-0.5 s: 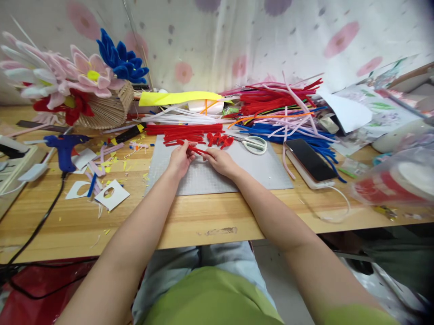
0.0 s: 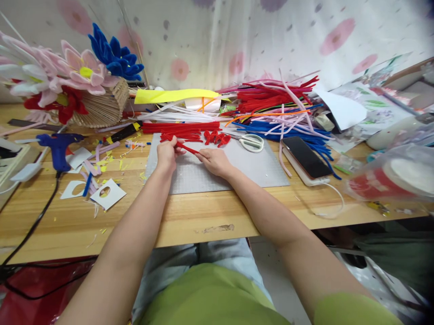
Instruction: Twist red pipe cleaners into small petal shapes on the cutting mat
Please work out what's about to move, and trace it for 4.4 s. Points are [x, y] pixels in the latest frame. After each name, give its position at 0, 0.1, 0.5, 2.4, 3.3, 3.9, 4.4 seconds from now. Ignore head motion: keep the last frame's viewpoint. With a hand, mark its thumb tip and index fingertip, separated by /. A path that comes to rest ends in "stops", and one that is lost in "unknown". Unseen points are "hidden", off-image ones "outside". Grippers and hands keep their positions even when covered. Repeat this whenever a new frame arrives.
small bunch of short red pipe cleaners: [189, 149] [189, 150] [189, 151] [161, 146] [164, 158] [165, 156] [166, 154]
single red pipe cleaner: hidden hidden hidden hidden hidden [195, 157] [185, 155]
left hand: [178, 134]/[180, 140] [177, 135]/[181, 140] [175, 136]/[178, 142] [159, 137]/[161, 135] [154, 138]/[159, 139] [180, 152]/[185, 145] [188, 153]/[186, 153]
right hand: [195, 155]/[198, 161] [196, 155]/[199, 162] [195, 157]/[198, 161] [161, 154]/[165, 158] [190, 144]/[188, 140] [197, 157]/[196, 156] [186, 154]/[191, 151]

